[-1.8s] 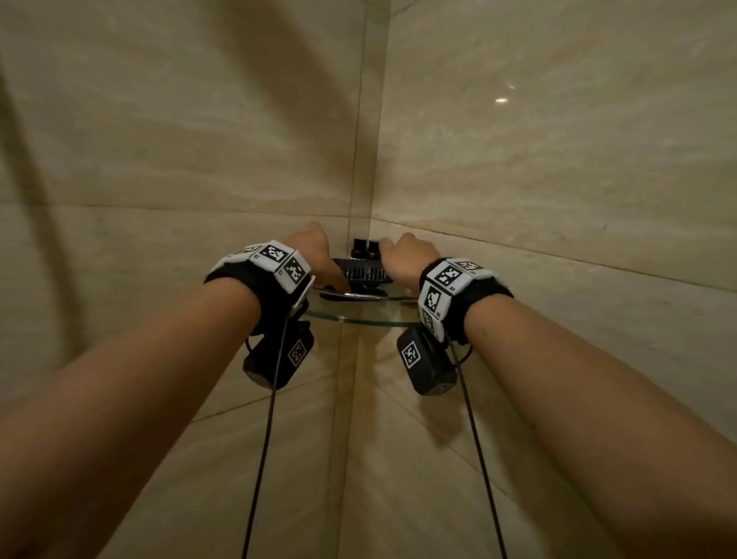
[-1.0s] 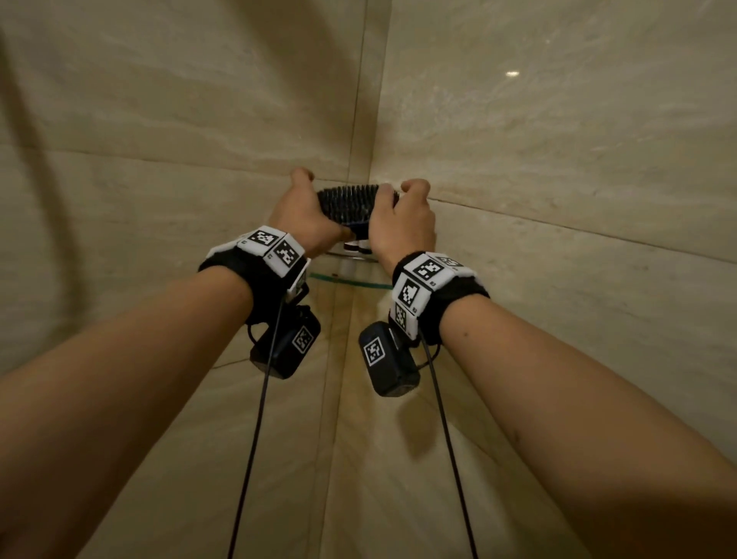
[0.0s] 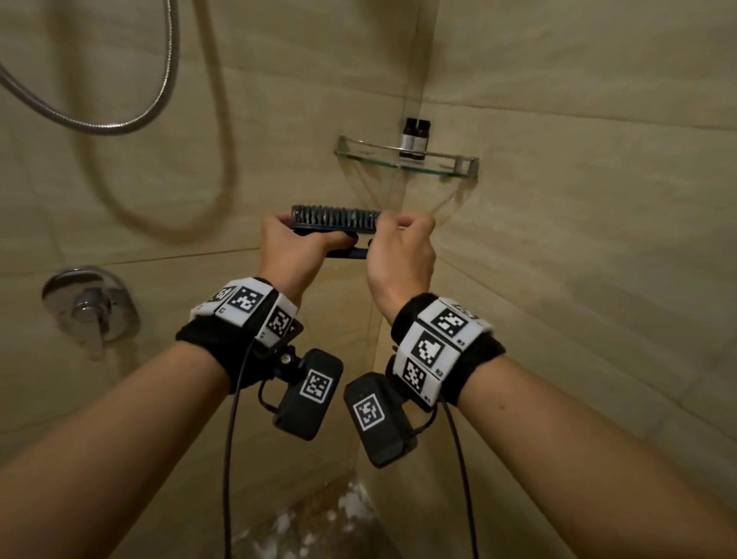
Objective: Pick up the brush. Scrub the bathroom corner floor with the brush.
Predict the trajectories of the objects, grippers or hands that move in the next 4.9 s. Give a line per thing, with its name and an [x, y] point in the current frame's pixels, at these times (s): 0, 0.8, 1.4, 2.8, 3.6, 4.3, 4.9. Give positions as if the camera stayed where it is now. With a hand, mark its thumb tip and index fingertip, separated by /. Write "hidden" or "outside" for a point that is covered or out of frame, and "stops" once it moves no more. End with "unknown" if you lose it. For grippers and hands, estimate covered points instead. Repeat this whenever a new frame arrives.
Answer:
dark blue and grey scrub brush: [340, 227] [307, 327] [352, 430] [370, 506] [361, 503] [357, 484] [370, 510]
left hand: [356, 232]/[322, 217] [321, 332]/[316, 333] [359, 410]/[348, 423] [339, 491]/[339, 493] [349, 489]/[353, 490] [343, 487]/[344, 485] [347, 490]/[349, 490]
right hand: [392, 208]/[395, 213] [322, 315]/[328, 309] [349, 444]/[358, 423] [362, 509]/[383, 505] [355, 506]/[366, 502] [354, 490]/[356, 476] [366, 513]/[372, 500]

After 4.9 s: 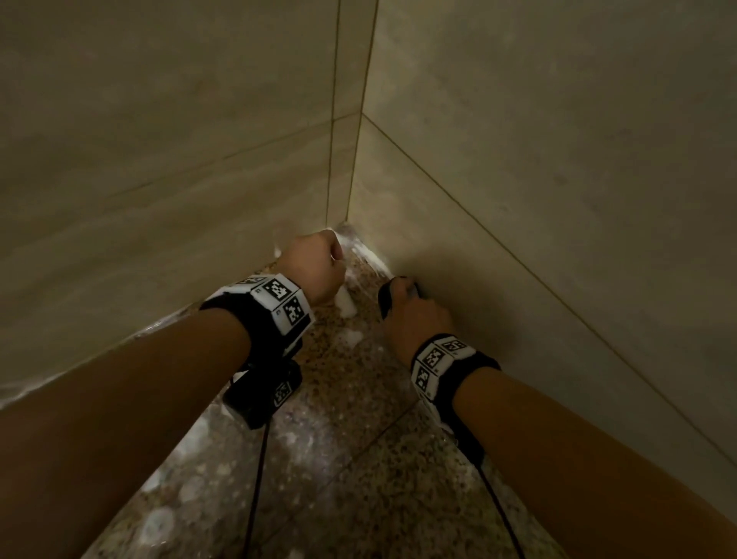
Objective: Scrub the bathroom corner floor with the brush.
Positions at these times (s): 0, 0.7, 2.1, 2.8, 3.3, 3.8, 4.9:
dark blue and grey scrub brush: [401, 299] [355, 242] [345, 231] [419, 318] [394, 284] [349, 231] [387, 271]
left hand: [336, 259]/[341, 257] [324, 255]/[326, 251] [311, 253]/[312, 257] [375, 291]/[369, 282] [374, 276]/[383, 270] [338, 247]/[345, 213] [367, 270]/[373, 274]
right hand: [393, 306]/[402, 277] [348, 255]/[351, 228] [335, 250]/[336, 218] [412, 326]/[422, 296] [380, 298]/[383, 270] [338, 248]/[346, 233] [379, 285]/[371, 254]

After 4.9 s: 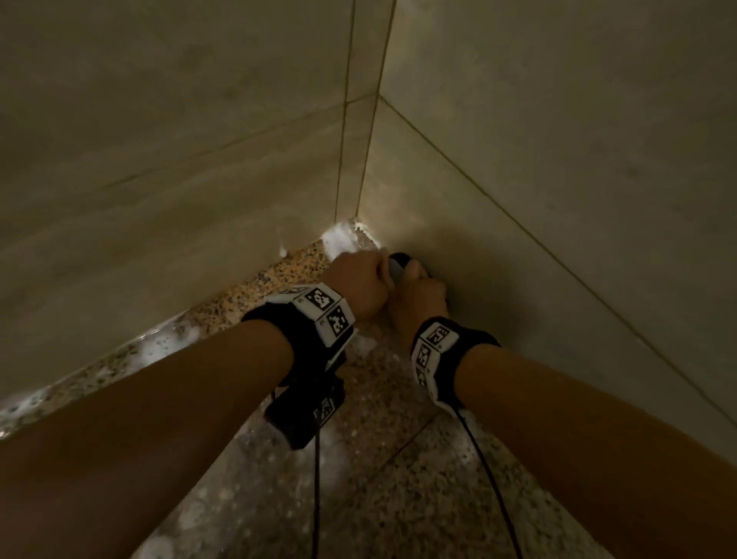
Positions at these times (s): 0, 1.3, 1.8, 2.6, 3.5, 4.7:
dark blue and grey scrub brush: [402, 272] [429, 311] [387, 254] [374, 232] [343, 343] [433, 308]
left hand: [382, 272]/[389, 276] [370, 272]/[381, 255] [356, 251]/[373, 238] [369, 252]/[368, 232] [343, 348]/[340, 334] [432, 323]/[426, 313]
right hand: [394, 287]/[385, 253] [418, 325]/[435, 297] [377, 268]/[390, 246] [364, 253]/[373, 239] [340, 366]/[344, 323] [413, 337]/[427, 331]

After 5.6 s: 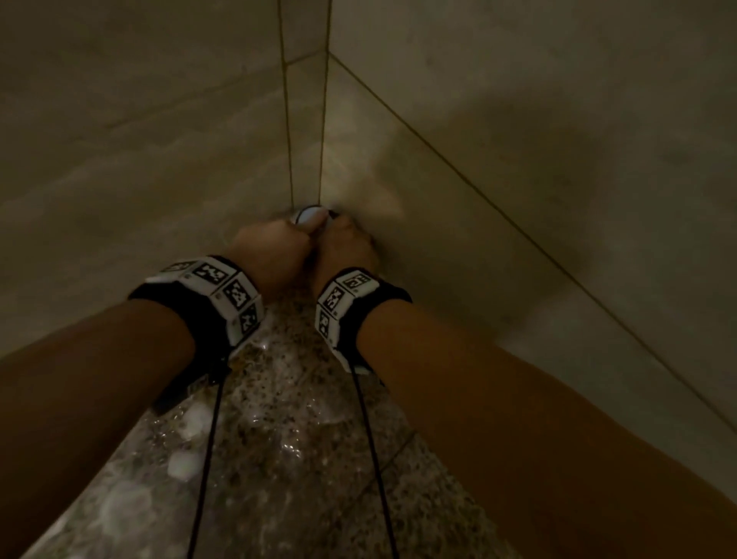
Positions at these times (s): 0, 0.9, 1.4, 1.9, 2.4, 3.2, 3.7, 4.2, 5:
dark blue and grey scrub brush: [317, 222] [411, 304] [318, 217] [344, 242] [371, 267] [330, 231] [387, 299] [321, 219] [342, 250]
left hand: [308, 245]/[321, 212] [404, 322]/[393, 315] [313, 235]/[321, 198] [382, 293]/[376, 281] [365, 293]/[361, 281] [339, 245]/[337, 235] [346, 281]/[346, 266] [263, 253]/[261, 261] [300, 269]/[310, 250]
right hand: [322, 230]/[332, 221] [399, 323]/[403, 312] [320, 228]/[338, 225] unknown

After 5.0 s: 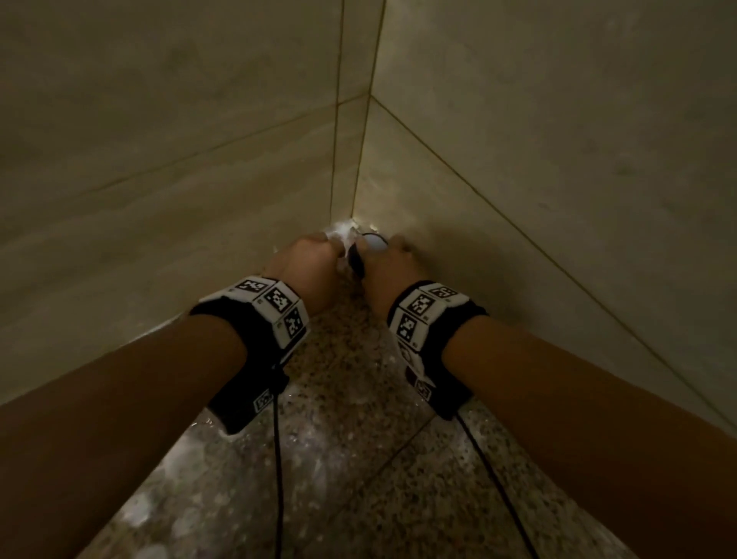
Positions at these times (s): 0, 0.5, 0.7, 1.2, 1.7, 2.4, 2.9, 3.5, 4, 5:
dark blue and grey scrub brush: [371, 254] [353, 233] [361, 236] [353, 228] [366, 239] [405, 282] [375, 252] [354, 228] [318, 247] [254, 314]
left hand: [336, 266]/[344, 252] [336, 276]/[333, 270] [335, 274]/[336, 270] [329, 259]/[325, 260] [343, 258]/[347, 246] [308, 262]/[320, 250] [316, 262]/[321, 258] [323, 254]/[326, 251] [273, 269]/[273, 271] [204, 298]/[214, 293]
right hand: [368, 267]/[362, 237] [344, 250]/[339, 217] [347, 254]/[348, 240] [340, 243]/[342, 204] [353, 259]/[354, 230] [374, 276]/[391, 262] [361, 263]/[369, 240] [341, 242]/[340, 209] [312, 258]/[316, 253] [235, 332]/[265, 321]

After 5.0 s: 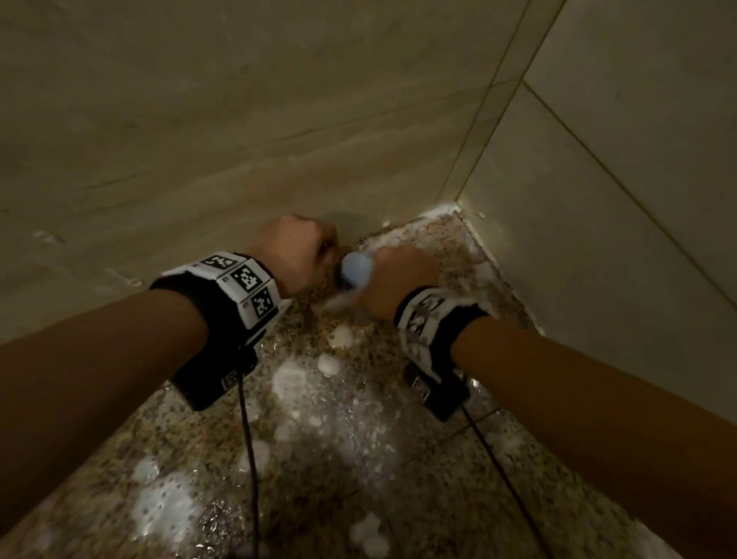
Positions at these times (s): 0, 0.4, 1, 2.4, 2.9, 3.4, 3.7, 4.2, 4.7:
dark blue and grey scrub brush: [362, 272] [350, 345] [344, 321] [413, 328] [383, 429] [373, 387] [362, 460] [306, 418] [300, 373]
left hand: [333, 247]/[337, 245] [313, 266]/[310, 265] [323, 256]/[306, 264] [388, 335]/[395, 318] [375, 324]/[394, 292] [391, 340]/[408, 303] [368, 338]/[395, 309] [297, 329]/[319, 291] [328, 318]/[345, 286]
right hand: [344, 283]/[369, 280] [347, 359]/[377, 342] [340, 344]/[360, 318] [412, 353]/[417, 323] [394, 457]/[395, 431] [375, 406]/[398, 395] [370, 487]/[368, 450] [303, 447]/[310, 396] [290, 399]/[307, 375]

